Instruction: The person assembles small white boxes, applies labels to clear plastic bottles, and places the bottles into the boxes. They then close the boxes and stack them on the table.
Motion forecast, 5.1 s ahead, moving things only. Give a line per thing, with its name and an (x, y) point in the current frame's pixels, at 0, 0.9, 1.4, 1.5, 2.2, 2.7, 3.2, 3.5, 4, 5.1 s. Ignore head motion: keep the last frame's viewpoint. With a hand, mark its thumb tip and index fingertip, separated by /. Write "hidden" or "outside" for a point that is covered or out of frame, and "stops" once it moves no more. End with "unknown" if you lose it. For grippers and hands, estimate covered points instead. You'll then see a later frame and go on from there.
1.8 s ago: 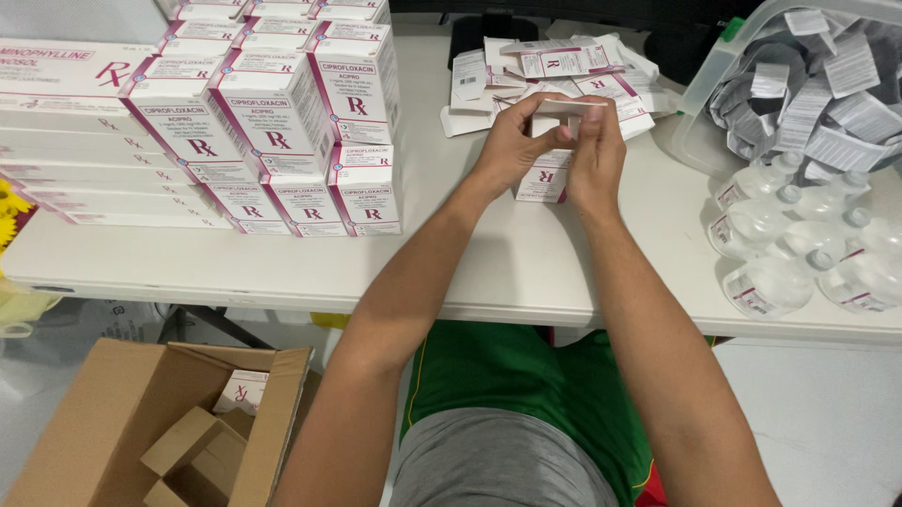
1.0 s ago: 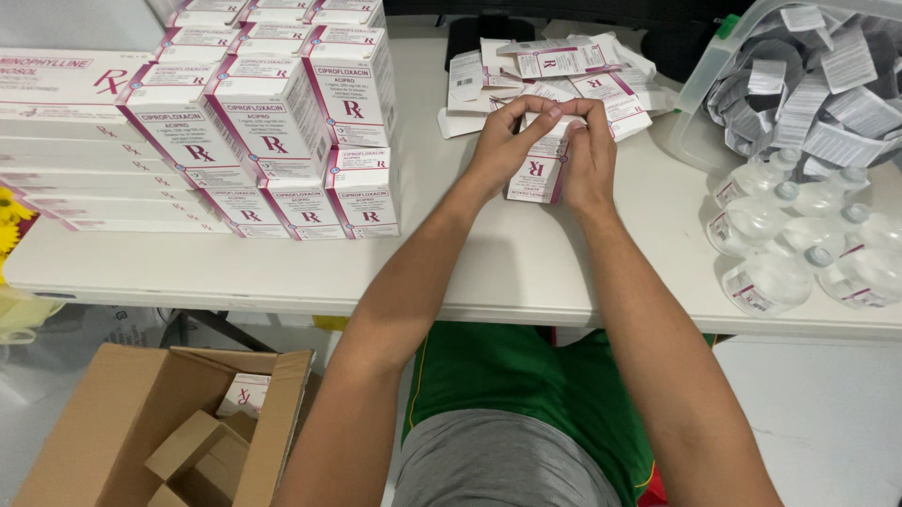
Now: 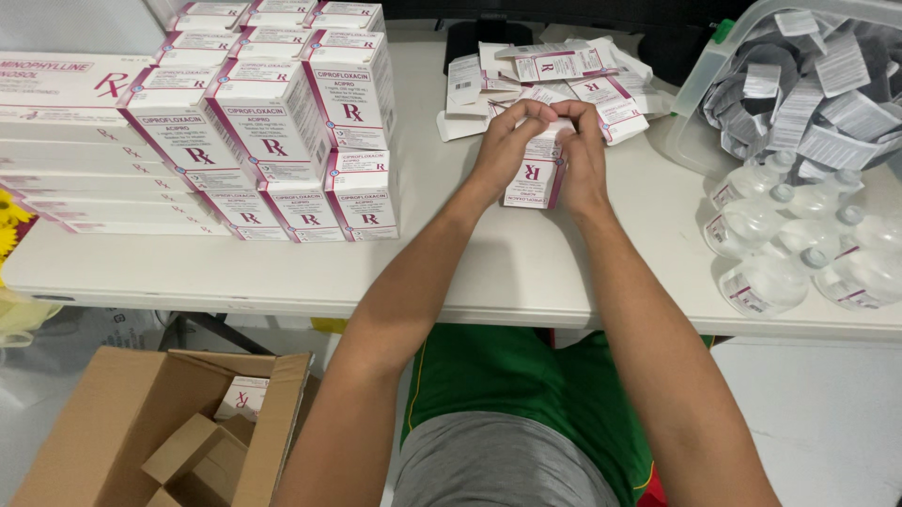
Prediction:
small white and magenta Rx box: (536, 165) (540, 164) (544, 157) (545, 157) (543, 160) (542, 159) (540, 159) (545, 148) (542, 89) (521, 157)
left hand: (541, 120)/(552, 121) (547, 133)/(549, 102) (547, 124)/(551, 102) (541, 119)/(550, 109) (527, 113)/(548, 118) (535, 113)/(535, 106) (544, 112)/(540, 113) (560, 136)/(543, 103) (475, 74)/(505, 73) (468, 79)/(510, 125)
right hand: (570, 132)/(559, 110) (570, 144)/(568, 102) (574, 122)/(566, 117) (586, 113)/(562, 114) (625, 104)/(553, 143) (560, 117)/(566, 106) (571, 117)/(574, 110) (585, 113)/(589, 95) (556, 122)/(623, 80) (529, 149)/(548, 112)

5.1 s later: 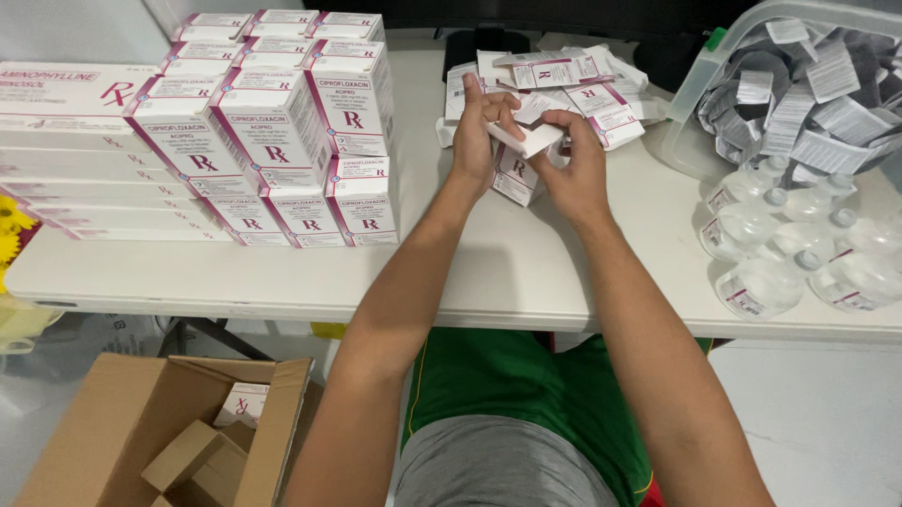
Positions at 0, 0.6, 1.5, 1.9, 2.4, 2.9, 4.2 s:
small white and magenta Rx box: (521, 162) (546, 159) (551, 156) (551, 157) (544, 159) (547, 167) (549, 172)
left hand: (470, 85)/(511, 131) (525, 115)/(512, 124) (541, 137)/(524, 115) (530, 127)/(540, 108) (519, 119)/(535, 105) (524, 121)/(546, 128) (521, 124)/(544, 135)
right hand: (530, 155)/(549, 119) (521, 161)/(570, 111) (536, 149)/(567, 118) (535, 144)/(585, 116) (593, 114)/(579, 119) (594, 120)/(565, 124) (586, 137)/(572, 124)

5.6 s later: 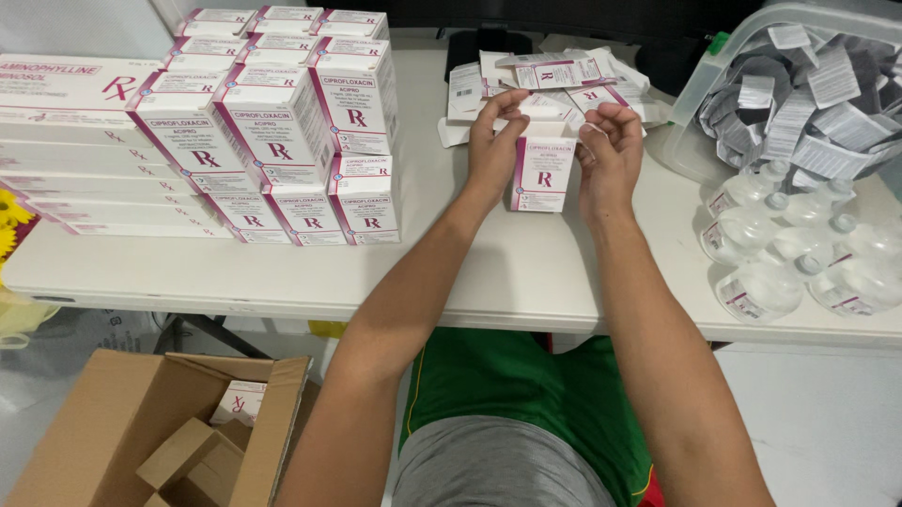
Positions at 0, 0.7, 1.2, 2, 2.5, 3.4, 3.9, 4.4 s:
left hand: (526, 121)/(527, 96) (514, 120)/(528, 109) (524, 123)/(530, 128) (528, 123)/(542, 128) (527, 109)/(519, 107) (643, 231)/(669, 197) (654, 253)/(689, 189) (629, 253)/(660, 220)
right hand: (588, 129)/(603, 111) (587, 130)/(597, 123) (596, 119)/(577, 131) (601, 121)/(577, 132) (641, 119)/(606, 130) (785, 206)/(792, 166) (710, 176)/(720, 149) (792, 302)/(855, 273)

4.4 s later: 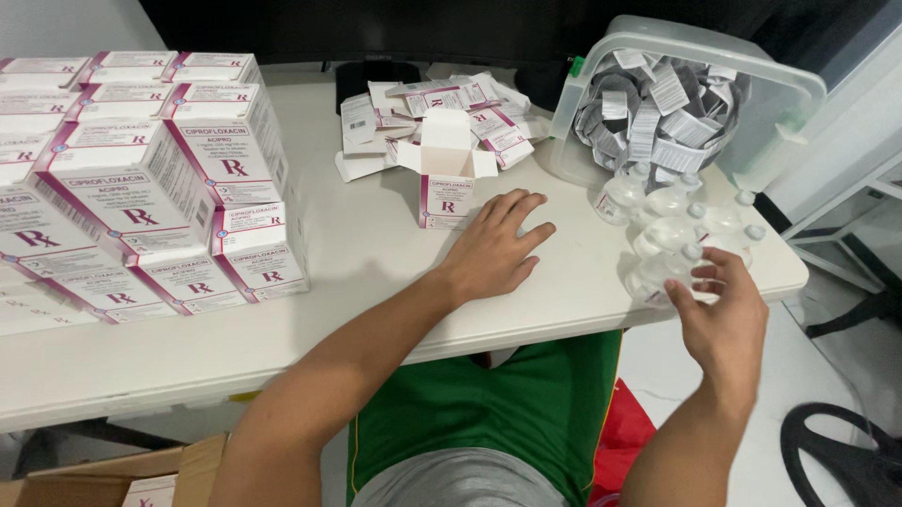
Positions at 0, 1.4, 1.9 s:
clear plastic bottle: (657, 277) (657, 277) (455, 235)
printed paper label: hidden (647, 122) (494, 153)
left hand: (531, 264)/(551, 231) (526, 254)/(541, 230) (483, 180)/(468, 140)
right hand: (664, 284)/(703, 252) (629, 133)/(645, 115) (500, 206)/(493, 192)

